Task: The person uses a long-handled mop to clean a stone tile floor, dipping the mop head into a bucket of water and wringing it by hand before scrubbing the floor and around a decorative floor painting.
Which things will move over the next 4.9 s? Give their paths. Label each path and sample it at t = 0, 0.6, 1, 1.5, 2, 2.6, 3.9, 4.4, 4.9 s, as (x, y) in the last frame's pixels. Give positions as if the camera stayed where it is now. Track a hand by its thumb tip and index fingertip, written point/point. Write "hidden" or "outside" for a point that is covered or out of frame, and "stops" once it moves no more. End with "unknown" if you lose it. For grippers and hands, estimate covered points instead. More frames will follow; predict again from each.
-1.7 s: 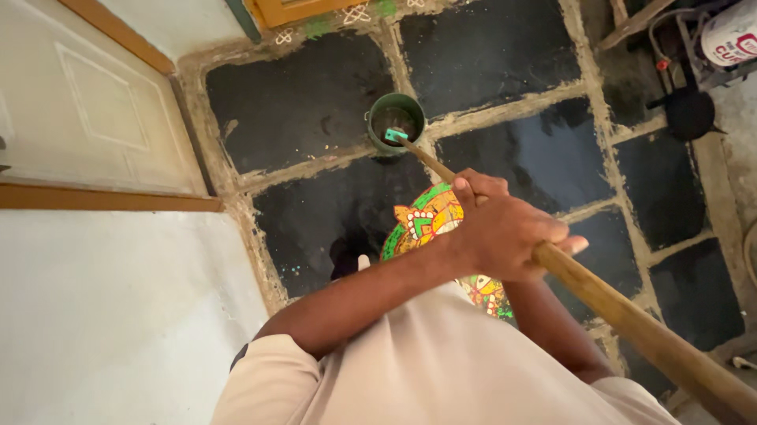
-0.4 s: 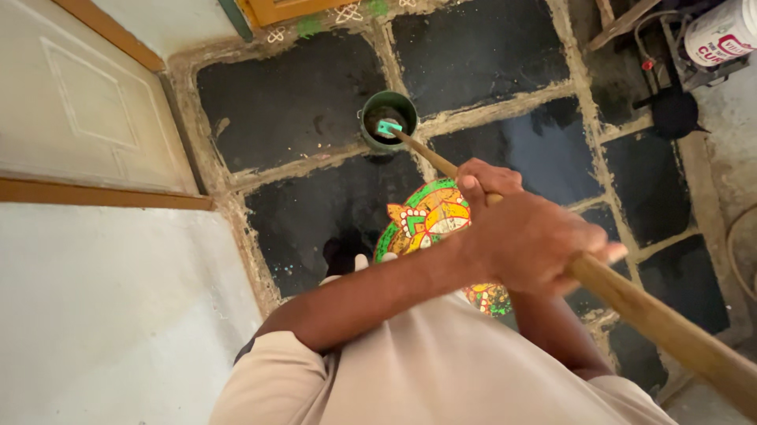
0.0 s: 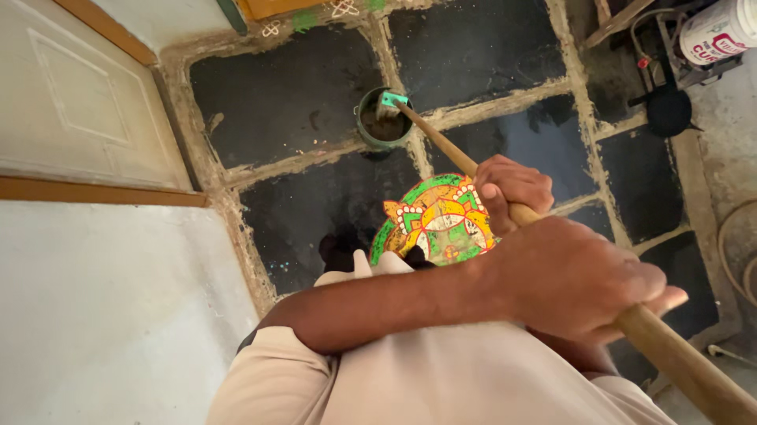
wooden-handled string mop: (455, 156) (425, 170) (413, 165) (396, 197) (382, 182) (374, 155) (368, 148) stops
left hand: (669, 318)/(617, 304) (510, 237)/(501, 236) (464, 221)/(452, 224) (366, 213)/(371, 208) (385, 194)/(377, 208) (381, 171)/(372, 176) (349, 222)/(346, 220) (352, 142)/(350, 148) (385, 113)/(388, 119)
right hand: (483, 185)/(489, 199) (436, 184)/(445, 181) (417, 189)/(422, 183) (378, 204)/(389, 203) (369, 233)/(366, 221) (394, 218)/(385, 215) (374, 142)/(369, 140) (372, 151)/(368, 150) (362, 152)/(359, 150)

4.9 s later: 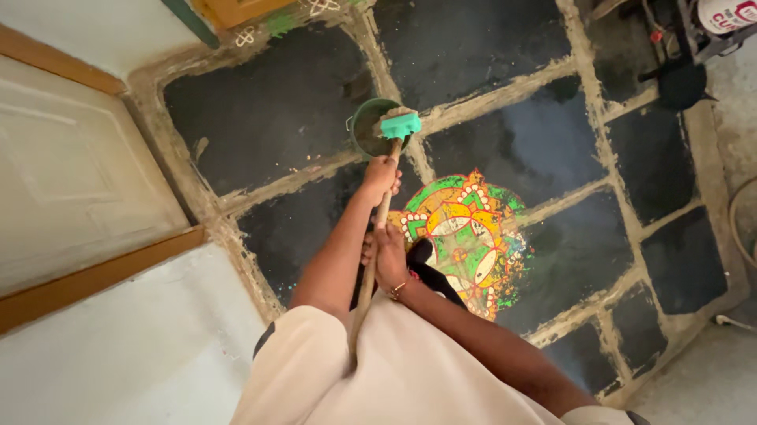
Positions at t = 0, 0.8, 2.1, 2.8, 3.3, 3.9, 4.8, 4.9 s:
wooden-handled string mop: (383, 210) (401, 193) (398, 197) (412, 190) (417, 193) (422, 195) (414, 180) (414, 179)
left hand: (394, 158)/(398, 164) (406, 176)/(414, 177) (410, 215)/(397, 219) (415, 194)/(420, 199) (395, 172)/(428, 181) (427, 194)/(435, 161) (424, 175)/(406, 151) (422, 177)/(402, 150)
right hand: (377, 226)/(371, 221) (437, 144)/(421, 148) (426, 82)/(419, 75) (412, 107)/(421, 97) (416, 105)/(409, 89) (417, 107)/(413, 98) (397, 123)/(390, 112) (396, 127)/(387, 118)

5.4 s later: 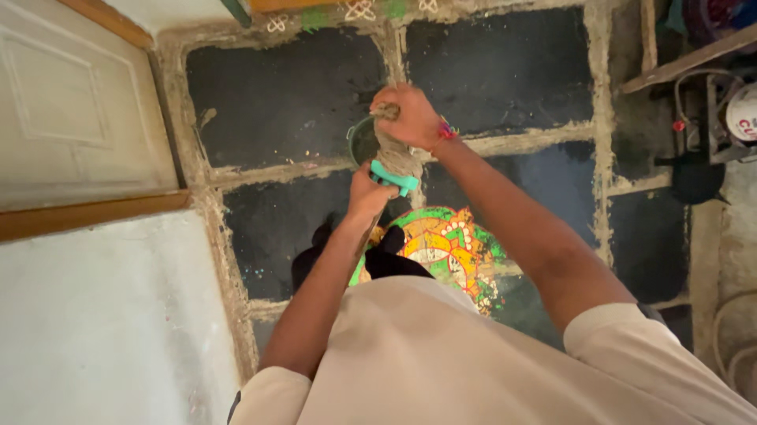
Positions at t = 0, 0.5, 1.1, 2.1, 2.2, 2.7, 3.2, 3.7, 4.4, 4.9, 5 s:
wooden-handled string mop: (389, 184) (389, 196) (389, 185) (382, 161) (382, 161) (383, 168) (376, 190) (375, 199) (388, 169) stops
left hand: (397, 188)/(390, 166) (397, 175)/(399, 175) (406, 184)/(389, 167) (399, 159)/(369, 142) (400, 160)/(368, 138) (401, 163)/(383, 146) (391, 169)/(392, 157) (377, 171)/(392, 157) (406, 169)/(380, 153) stops
right hand: (381, 125)/(377, 110) (382, 125)/(382, 112) (376, 136)/(381, 122) (369, 118)/(366, 106) (370, 118)/(366, 105) (373, 107)/(373, 92) (424, 90)/(401, 94) (447, 122)/(405, 90) (391, 103)/(396, 95) (382, 109)/(383, 97) (379, 110)/(381, 100)

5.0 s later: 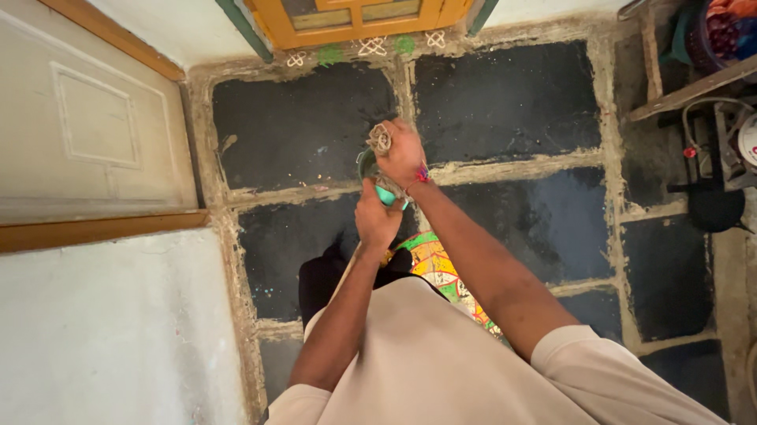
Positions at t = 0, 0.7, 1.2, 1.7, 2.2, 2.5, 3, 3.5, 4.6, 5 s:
wooden-handled string mop: (388, 197) (369, 233) (349, 245) (361, 345) outside outside outside outside outside outside
left hand: (402, 197)/(378, 183) (368, 264)/(359, 248) (345, 271)/(347, 282) (364, 346)/(352, 318) outside outside outside outside outside outside
right hand: (377, 144)/(379, 135) (402, 131)/(407, 122) (408, 203)/(411, 194) (350, 366)/(346, 362) outside outside outside outside outside outside

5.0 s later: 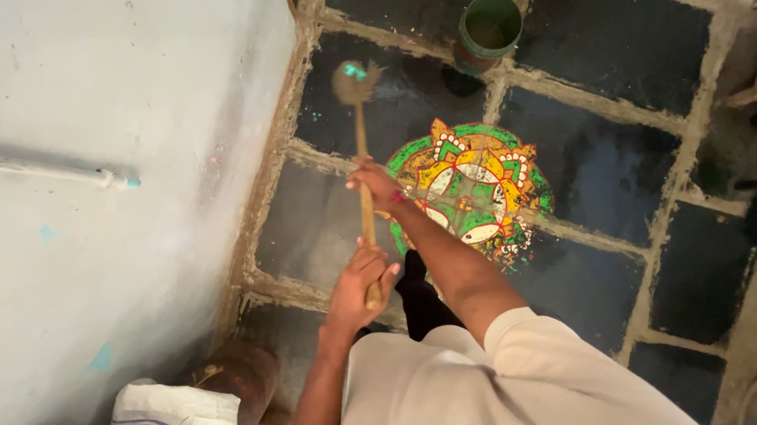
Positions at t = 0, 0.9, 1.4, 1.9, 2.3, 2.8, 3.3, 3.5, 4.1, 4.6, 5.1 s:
wooden-handled string mop: (364, 183) (601, 273) (427, 218) (344, 249) (475, 271) (533, 325) (429, 370) outside outside (270, 355) (281, 380)
left hand: (395, 267)/(386, 270) (565, 362)/(550, 359) (414, 314)/(408, 324) (323, 347)/(324, 359) (446, 346)/(439, 356) outside outside outside outside outside outside
right hand: (350, 188)/(351, 181) (553, 277)/(557, 273) (406, 213)/(408, 211) (331, 249)/(343, 246) (447, 254)/(456, 257) (503, 296)/(511, 286) (395, 295)/(397, 286) (326, 359)/(331, 350) outside (280, 314)/(275, 309) (291, 334)/(285, 326)

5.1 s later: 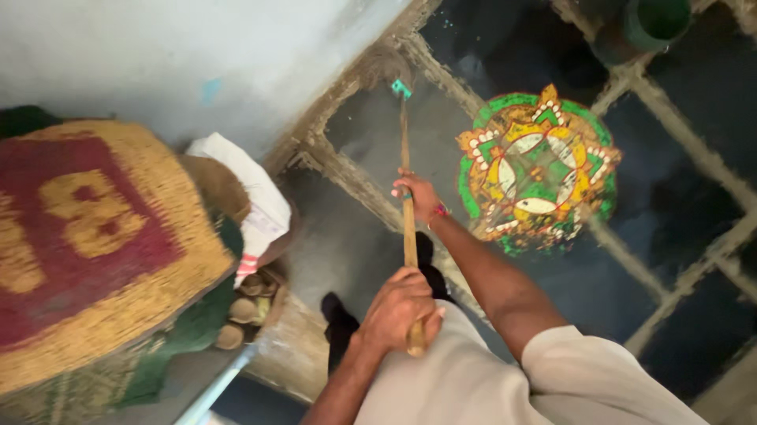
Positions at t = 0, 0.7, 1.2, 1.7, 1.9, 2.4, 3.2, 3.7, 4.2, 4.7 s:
wooden-handled string mop: (408, 210) (330, 324) (352, 353) (358, 270) (381, 207) (389, 235) (386, 372) (399, 262) (415, 228) (388, 319)
left hand: (438, 313)/(421, 318) outside outside (330, 353)/(340, 359) (358, 271)/(364, 278) (369, 316)/(373, 325) outside (378, 334)/(369, 340) (400, 280)/(394, 293) (376, 408)/(370, 422)
right hand: (398, 196)/(398, 186) (358, 302)/(348, 294) (358, 357)/(361, 352) (352, 288)/(358, 272) (379, 221)/(379, 208) (383, 257)/(390, 245) (394, 389)/(390, 381) (389, 270)/(391, 265) (409, 232)/(408, 226) (382, 336)/(384, 332)

